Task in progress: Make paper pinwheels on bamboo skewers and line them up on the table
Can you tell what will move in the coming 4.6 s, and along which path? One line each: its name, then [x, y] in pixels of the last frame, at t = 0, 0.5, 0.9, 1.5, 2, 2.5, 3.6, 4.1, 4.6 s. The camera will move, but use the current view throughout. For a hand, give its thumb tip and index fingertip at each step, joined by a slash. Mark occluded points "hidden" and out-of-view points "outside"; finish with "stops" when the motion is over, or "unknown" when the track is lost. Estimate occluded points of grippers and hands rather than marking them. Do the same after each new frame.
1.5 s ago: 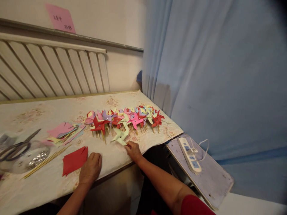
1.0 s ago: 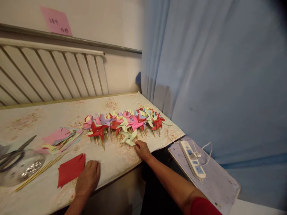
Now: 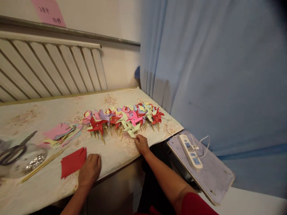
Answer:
pale green paper pinwheel on a skewer: [131, 129] [132, 129] [133, 128] [139, 125] [141, 125] [141, 124] [136, 129] [120, 141] [112, 149]
left hand: [100, 157]/[100, 159] [100, 157]/[99, 159] [100, 157]/[99, 158] [100, 156]/[100, 159] [100, 157]/[99, 159] [100, 157]/[99, 159] [103, 156]/[104, 160] [104, 155]/[105, 151] [96, 161]/[98, 155]
right hand: [136, 140]/[135, 140] [136, 139]/[135, 139] [137, 138]/[136, 139] [142, 136]/[141, 136] [143, 136]/[141, 137] [143, 136]/[142, 137] [136, 144]/[136, 145] [124, 161]/[126, 162] [118, 172]/[121, 171]

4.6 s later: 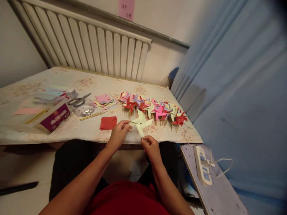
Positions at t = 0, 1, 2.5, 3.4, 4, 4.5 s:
pale green paper pinwheel on a skewer: [141, 123] [137, 124] [134, 126] [135, 125] [139, 122] [136, 123]
left hand: [130, 125]/[130, 123] [125, 118]/[129, 122] [130, 122]/[130, 123] [124, 118]/[129, 125] [140, 136]/[137, 138] [139, 137]/[136, 137]
right hand: [141, 140]/[142, 141] [140, 141]/[140, 141] [139, 143]/[139, 143] [139, 142]/[139, 141] [138, 139]/[138, 136] [136, 140]/[138, 138]

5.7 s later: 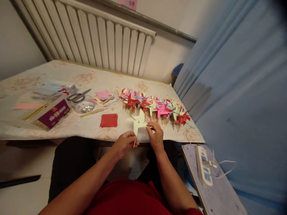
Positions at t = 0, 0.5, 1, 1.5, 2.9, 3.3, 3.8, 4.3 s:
right hand: [148, 127]/[147, 127] [145, 130]/[144, 130] [153, 127]/[151, 125] [150, 123]/[146, 121] [150, 129]/[147, 130] [149, 132]/[146, 133] [142, 138]/[137, 134] [151, 127]/[148, 125]

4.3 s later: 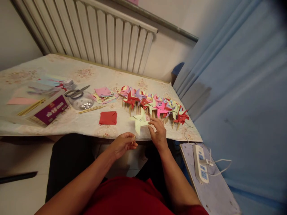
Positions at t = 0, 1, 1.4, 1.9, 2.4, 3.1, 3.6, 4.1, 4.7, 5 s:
right hand: [151, 126]/[148, 124] [143, 133]/[140, 131] [153, 126]/[151, 122] [147, 132]/[144, 129] [139, 135]/[136, 132] [150, 129]/[147, 124] [144, 133]/[141, 129] [139, 137]/[136, 131] stops

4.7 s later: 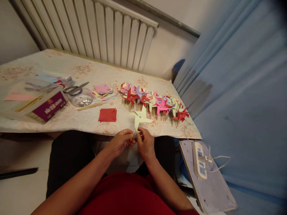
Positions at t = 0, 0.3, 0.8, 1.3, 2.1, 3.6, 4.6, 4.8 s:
pale green paper pinwheel on a skewer: [140, 117] [140, 117] [137, 116] [137, 116] [141, 117] [155, 114] [156, 113] [160, 112]
left hand: [136, 135]/[133, 135] [136, 135]/[133, 136] [134, 133]/[130, 134] [134, 135]/[131, 134] [137, 135]/[132, 135] [130, 122]/[129, 124] stops
right hand: [139, 134]/[137, 129] [139, 134]/[137, 129] [135, 136]/[133, 135] [134, 136]/[132, 135] [135, 133]/[135, 135] [157, 127]/[155, 128] [159, 126]/[156, 126] [161, 124]/[158, 124]

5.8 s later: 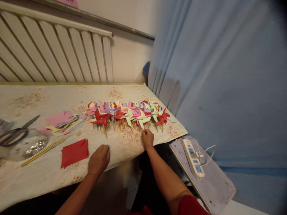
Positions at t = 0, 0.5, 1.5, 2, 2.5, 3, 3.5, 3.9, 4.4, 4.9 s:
pale green paper pinwheel on a skewer: [143, 119] [143, 119] [122, 121] [119, 120] stops
right hand: [144, 132]/[142, 133] [144, 132]/[142, 133] [124, 136]/[121, 137] [122, 134]/[119, 135] [121, 132]/[119, 134] [121, 133]/[118, 134] [121, 133]/[118, 134] [121, 133]/[119, 135] [119, 141]/[116, 142] [117, 142]/[115, 144]

